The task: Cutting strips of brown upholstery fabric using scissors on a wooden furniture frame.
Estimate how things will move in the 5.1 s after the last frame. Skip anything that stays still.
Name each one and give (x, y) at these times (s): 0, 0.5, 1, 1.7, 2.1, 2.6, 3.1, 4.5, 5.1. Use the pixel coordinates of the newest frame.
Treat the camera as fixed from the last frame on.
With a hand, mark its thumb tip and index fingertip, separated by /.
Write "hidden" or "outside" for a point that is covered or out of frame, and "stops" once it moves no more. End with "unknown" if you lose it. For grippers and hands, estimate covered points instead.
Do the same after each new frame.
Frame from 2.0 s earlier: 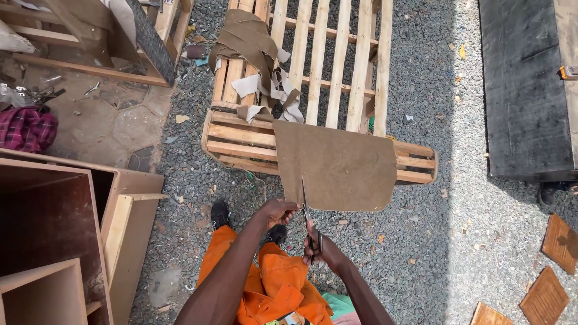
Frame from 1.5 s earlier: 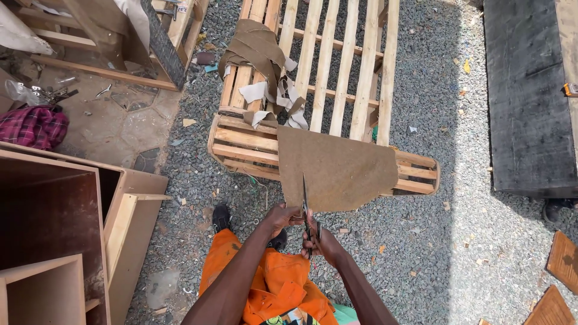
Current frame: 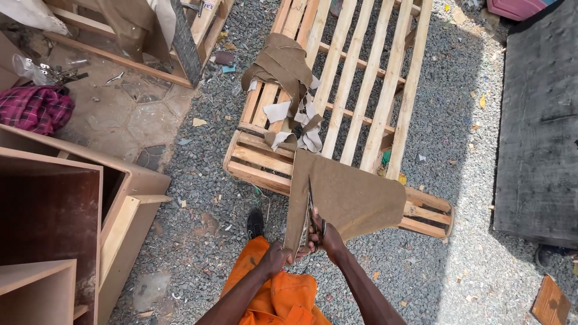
large black-handled scissors: (313, 213) (317, 196) (314, 185) (321, 195) (318, 201) (323, 200) (323, 194) (313, 186) (314, 185)
brown upholstery fabric piece: (341, 196) (344, 194) (342, 192) (349, 186) (344, 183) (342, 183) (343, 185) (340, 175) (342, 175)
left hand: (291, 256)/(283, 258) (291, 258)/(283, 262) (284, 262)/(273, 257) (316, 199)/(301, 196) (312, 214)/(298, 206) (316, 226)/(301, 228) (319, 238)/(312, 240) (303, 183)/(297, 180) (302, 201)/(299, 210)
right hand: (316, 207)/(315, 233) (319, 191)/(314, 218) (310, 184)/(314, 206) (321, 198)/(320, 221) (318, 197)/(322, 222) (325, 199)/(327, 223) (328, 192)/(323, 219) (313, 187)/(319, 209) (317, 182)/(313, 210)

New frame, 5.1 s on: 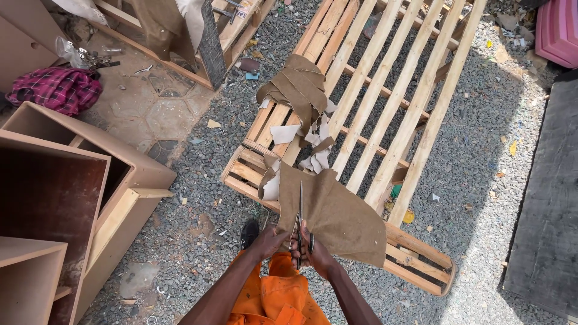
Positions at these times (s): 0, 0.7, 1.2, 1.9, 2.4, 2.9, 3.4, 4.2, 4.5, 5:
large black-handled scissors: (301, 223) (302, 218) (303, 203) (312, 189) (358, 167) (329, 210) (364, 230) (511, 120) (388, 185) outside
brown upholstery fabric piece: (336, 213) (335, 218) (341, 224) (338, 238) (324, 245) (334, 231) (316, 248) (407, 226) (357, 217) (343, 244)
brown fabric strip with white backing: hidden hidden hidden hidden (279, 201) (285, 178) (248, 152) stops
left hand: (290, 232)/(285, 242) (287, 248)/(273, 256) (288, 257)/(282, 257) (279, 262)/(265, 266) (286, 258)/(273, 265) (312, 162)/(313, 176) (281, 209)/(289, 191) (357, 237)/(349, 254) (311, 242)/(302, 252) (312, 273)/(305, 264)
right hand: (304, 222)/(296, 250) (306, 213)/(298, 240) (308, 198)/(301, 224) (317, 186)/(309, 209) (363, 161)/(344, 177) (308, 237)/(317, 230) (328, 248)/(341, 244) (459, 164)/(489, 162) (372, 216)/(390, 214) outside

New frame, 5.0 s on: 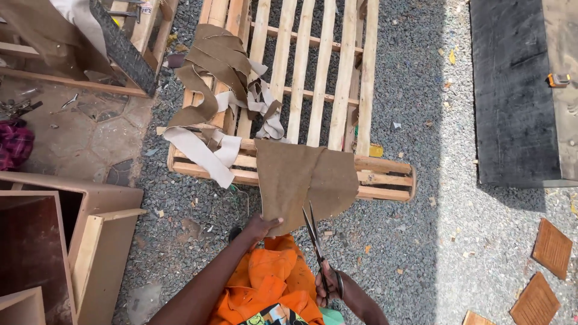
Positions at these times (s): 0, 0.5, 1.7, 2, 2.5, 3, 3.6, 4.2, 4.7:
large black-handled scissors: (318, 248) (275, 270) (277, 239) (278, 226) (281, 209) (279, 195) (271, 178) (272, 166) (275, 167)
brown upholstery fabric piece: (304, 183) (301, 186) (301, 186) (302, 183) (297, 182) (301, 183) (302, 184) (305, 181) (303, 172)
left hand: (283, 218)/(278, 215) (275, 227)/(268, 227) (274, 235)/(268, 242) (273, 240)/(269, 247) (275, 246)/(268, 255) (275, 248)/(276, 256) (275, 255)/(270, 267) (279, 256)/(269, 271) (266, 241)/(257, 232)
right hand: (323, 258)/(317, 286) (277, 272)/(270, 298) (278, 236)/(283, 264) (281, 225)/(278, 254) (282, 207)/(287, 229) (281, 197)/(285, 219) (273, 179)/(281, 200) (273, 166)/(275, 191) (274, 171)/(281, 189)

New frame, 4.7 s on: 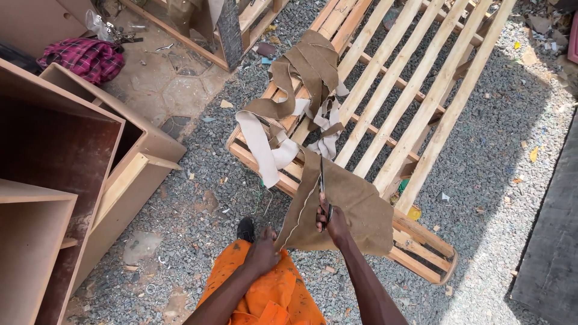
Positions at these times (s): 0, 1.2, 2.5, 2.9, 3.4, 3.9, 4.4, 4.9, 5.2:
large black-handled scissors: (322, 191) (314, 182) (319, 169) (319, 163) (329, 155) (323, 156) (321, 157) (324, 151) (331, 144)
brown upholstery fabric piece: (343, 206) (349, 190) (347, 194) (348, 194) (342, 188) (345, 169) (344, 175) (346, 177) (350, 183)
left hand: (279, 254)/(275, 241) (307, 177)/(301, 185) (307, 204)/(298, 212) (309, 210)/(302, 216) (304, 199)/(299, 193) (319, 143)/(319, 143) (315, 146)/(308, 152) (316, 159)/(313, 168) (314, 168)/(298, 172)
right hand: (320, 195)/(319, 215) (314, 181)/(312, 206) (319, 170)/(321, 193) (322, 162)/(320, 187) (326, 159)/(327, 182) (322, 164)/(317, 186) (318, 164)/(311, 186) (328, 156)/(316, 179) (331, 149)/(325, 174)

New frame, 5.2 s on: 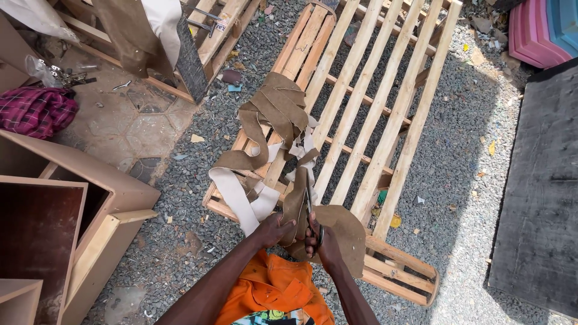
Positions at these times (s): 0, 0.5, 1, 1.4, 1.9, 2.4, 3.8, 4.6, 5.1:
large black-handled scissors: (310, 208) (315, 197) (330, 188) (368, 174) (328, 214) (342, 229) (370, 271) outside outside
brown upholstery fabric piece: (332, 232) (334, 239) (328, 240) (330, 247) (310, 233) (313, 237) (337, 261) (336, 270) (332, 279)
brown fabric strip with white backing: hidden hidden hidden (298, 221) (282, 172) (254, 146) (241, 146) stops
left hand: (295, 220)/(280, 225) (300, 232)/(302, 230) (303, 232)/(304, 230) (304, 230)/(300, 230) (306, 158)/(310, 138) (288, 151)/(302, 135) (309, 293)/(298, 286) (305, 310)/(297, 306) (301, 323)/(287, 302)
right hand: (311, 214)/(307, 239) (314, 201)/(303, 225) (330, 191)/(318, 208) (367, 176)/(353, 190) (311, 238)/(323, 244) (321, 252)/(331, 257) (354, 290)/(364, 298) outside outside

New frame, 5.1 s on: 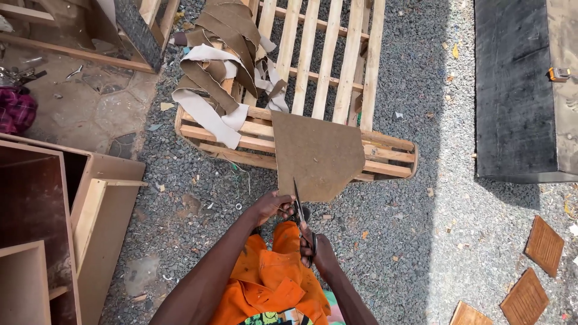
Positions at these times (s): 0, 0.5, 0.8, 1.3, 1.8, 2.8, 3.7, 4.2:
large black-handled scissors: (302, 221) (301, 214) (298, 209) (292, 200) (294, 188) (291, 165) (283, 146) (292, 146)
brown upholstery fabric piece: (316, 155) (313, 151) (311, 155) (308, 151) (308, 152) (306, 151) (301, 154) (308, 134)
left hand: (296, 197)/(282, 193) (293, 199)/(288, 206) (292, 204)/(288, 209) (287, 212)/(279, 219) (285, 222)/(276, 228) (291, 233)/(269, 236) (297, 248)/(280, 242) (283, 159)/(266, 136)
right hand: (300, 223)/(306, 249) (299, 218)/(301, 244) (303, 211)/(294, 238) (298, 196)/(293, 227) (294, 184)/(296, 210) (293, 164)/(291, 192) (283, 145)/(292, 166) (291, 147)/(295, 168)

